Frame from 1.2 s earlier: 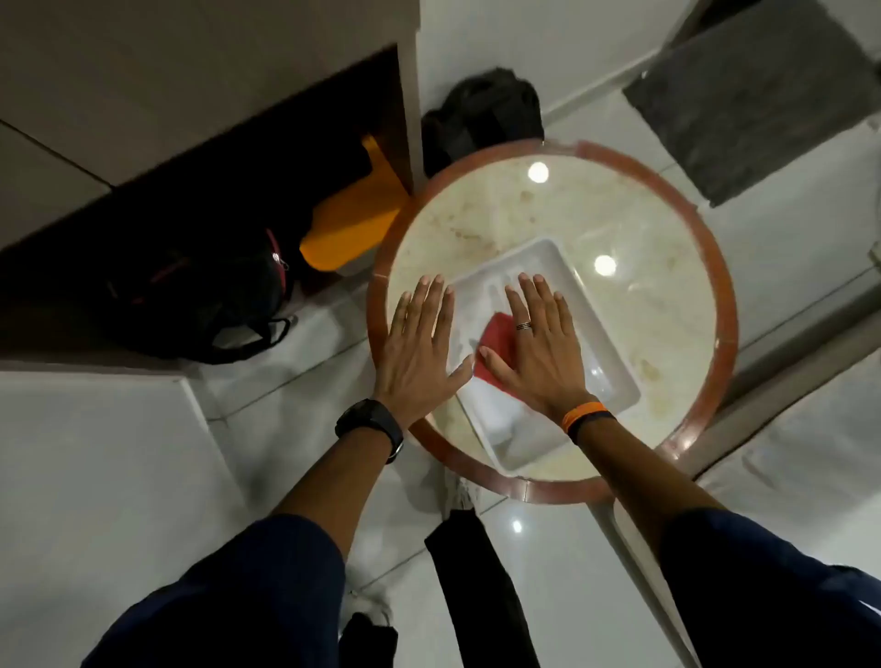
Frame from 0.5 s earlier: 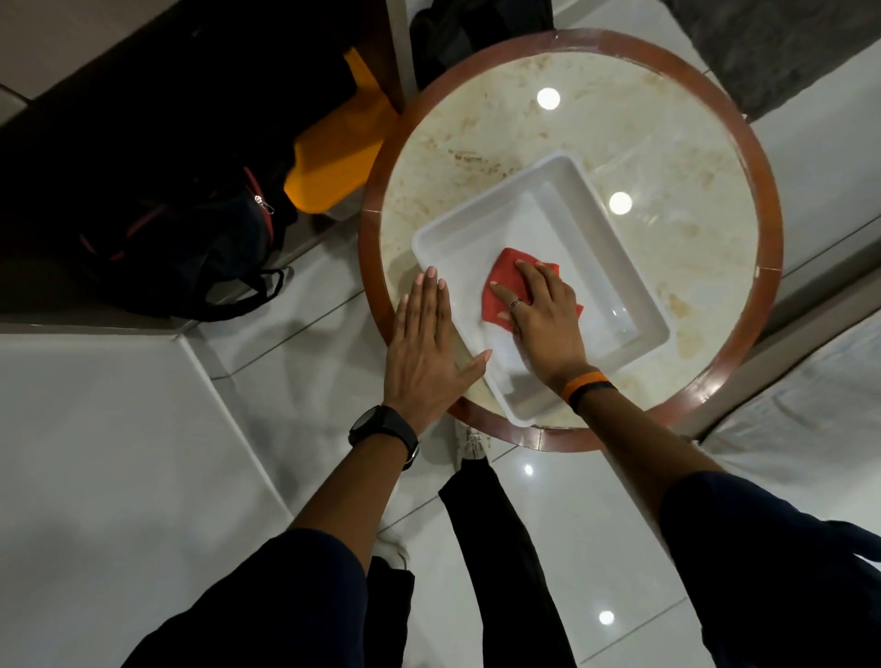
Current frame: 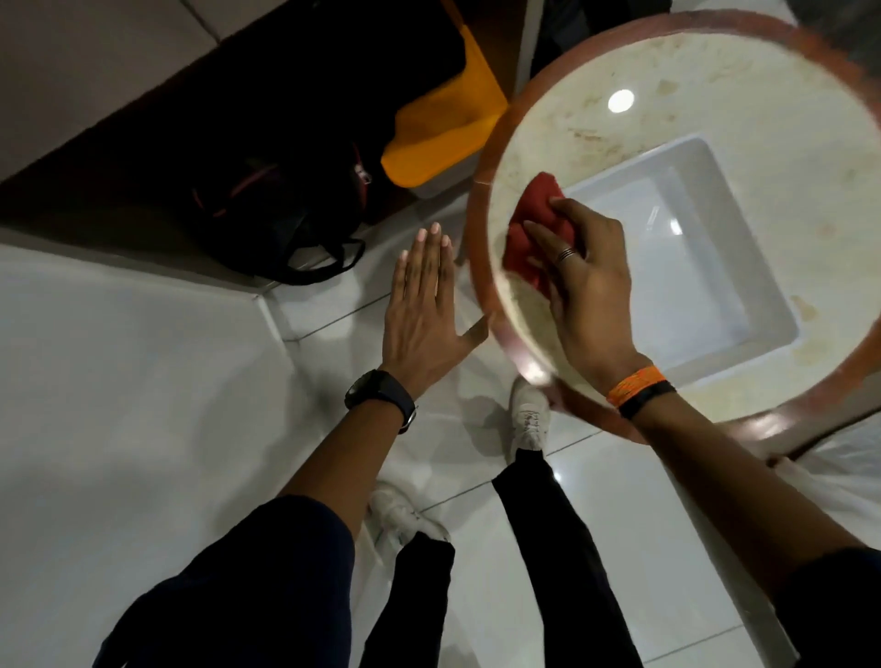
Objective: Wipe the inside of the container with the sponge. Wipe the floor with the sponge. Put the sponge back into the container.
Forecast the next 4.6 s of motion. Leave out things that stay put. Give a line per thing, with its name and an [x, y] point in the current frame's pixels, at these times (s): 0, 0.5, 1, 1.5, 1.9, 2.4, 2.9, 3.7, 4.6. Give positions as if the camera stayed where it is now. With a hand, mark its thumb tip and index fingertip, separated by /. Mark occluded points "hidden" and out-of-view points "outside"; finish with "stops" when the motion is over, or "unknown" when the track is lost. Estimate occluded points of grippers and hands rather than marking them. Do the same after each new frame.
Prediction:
red sponge: [538, 234] [350, 375] [310, 384] [307, 400] [320, 423] [332, 456] [335, 468] [346, 436] [627, 253]
left hand: [493, 308]/[435, 240] [322, 404]/[288, 357] [292, 405]/[272, 362] [292, 406]/[275, 362] [297, 420]/[281, 374] [304, 443]/[291, 396] [307, 442]/[293, 402] [315, 450]/[293, 404] [585, 302]/[552, 237]
right hand: [538, 238]/[549, 201] [350, 377]/[348, 372] [309, 375]/[314, 368] [296, 391]/[307, 384] [310, 416]/[319, 410] [326, 448]/[336, 442] [323, 449]/[331, 447] [344, 434]/[354, 418] [598, 281]/[607, 248]

